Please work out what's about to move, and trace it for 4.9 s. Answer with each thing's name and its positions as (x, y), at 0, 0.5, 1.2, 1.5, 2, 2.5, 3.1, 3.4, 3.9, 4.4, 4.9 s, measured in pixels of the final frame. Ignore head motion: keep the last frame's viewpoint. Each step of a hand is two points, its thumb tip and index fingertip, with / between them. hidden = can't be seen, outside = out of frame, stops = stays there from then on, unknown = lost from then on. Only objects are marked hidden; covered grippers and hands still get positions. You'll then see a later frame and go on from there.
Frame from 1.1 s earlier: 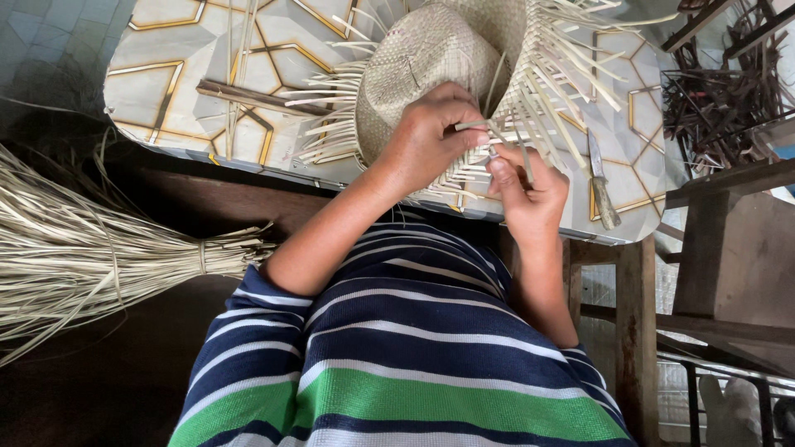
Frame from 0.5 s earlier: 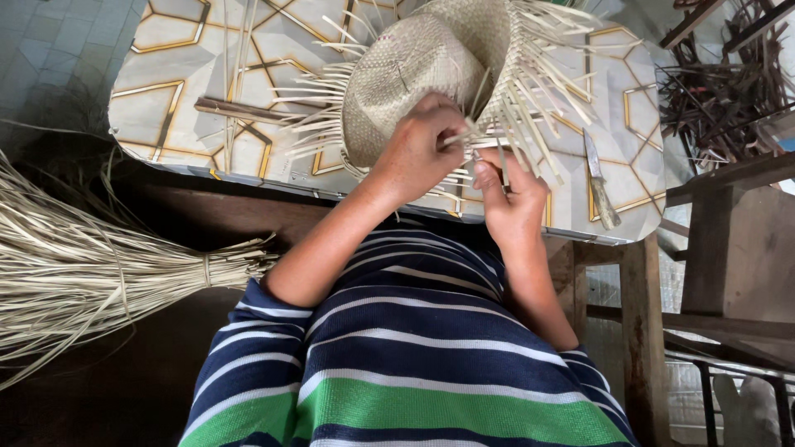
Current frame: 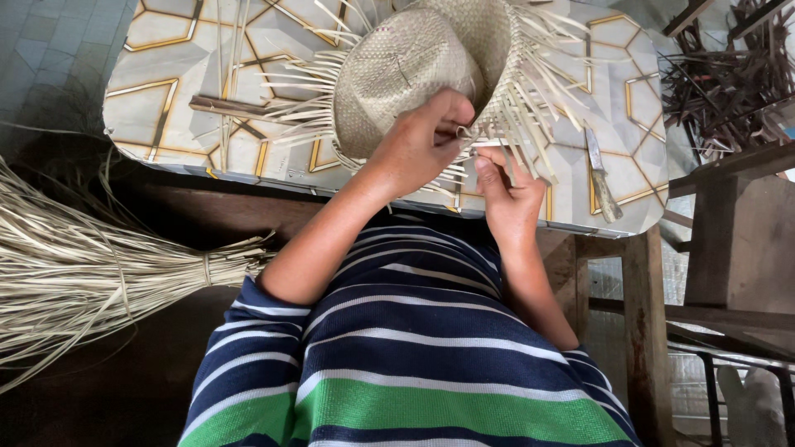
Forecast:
woven straw hat: (422, 77) (423, 77) (437, 77) (445, 79) (444, 84) stops
left hand: (463, 144)/(471, 115) (471, 156)/(461, 127) (492, 120)/(493, 114) (494, 132)/(498, 127) (492, 144)/(497, 129) (490, 142)/(504, 120) (490, 151)/(493, 144) (481, 153)/(486, 149) (482, 152)/(490, 149) (481, 154)/(488, 151) (487, 155)/(486, 148)
right hand: (478, 158)/(476, 151) (471, 162)/(471, 152) (524, 163)/(524, 145) (526, 181)/(529, 164) (520, 166)/(520, 156) (522, 164)/(521, 157) (513, 167)/(509, 161) (509, 172)/(504, 165) (507, 172)/(503, 171) (501, 172)/(503, 170) (501, 169)/(500, 169)

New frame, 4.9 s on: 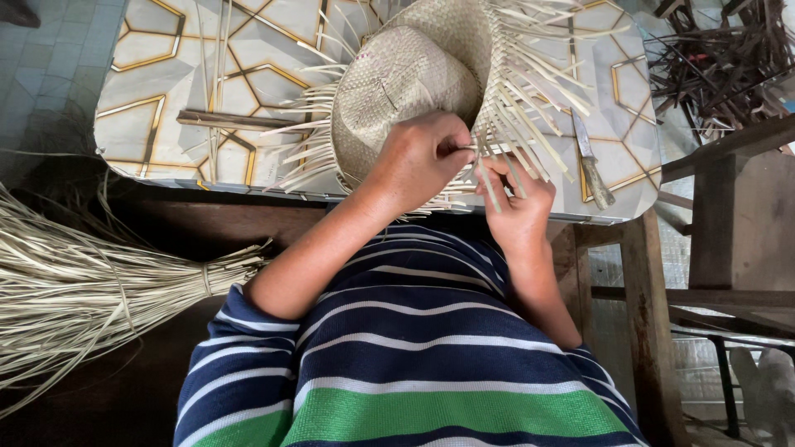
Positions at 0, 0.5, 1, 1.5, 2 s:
left hand: (468, 151)/(466, 145) (473, 153)/(481, 145) (466, 158)/(477, 147) (458, 166)/(456, 117) (462, 167)/(453, 110)
right hand: (482, 164)/(482, 164) (484, 164)/(487, 162) (481, 170)/(484, 167) (476, 172)/(469, 165) (475, 179)/(474, 164)

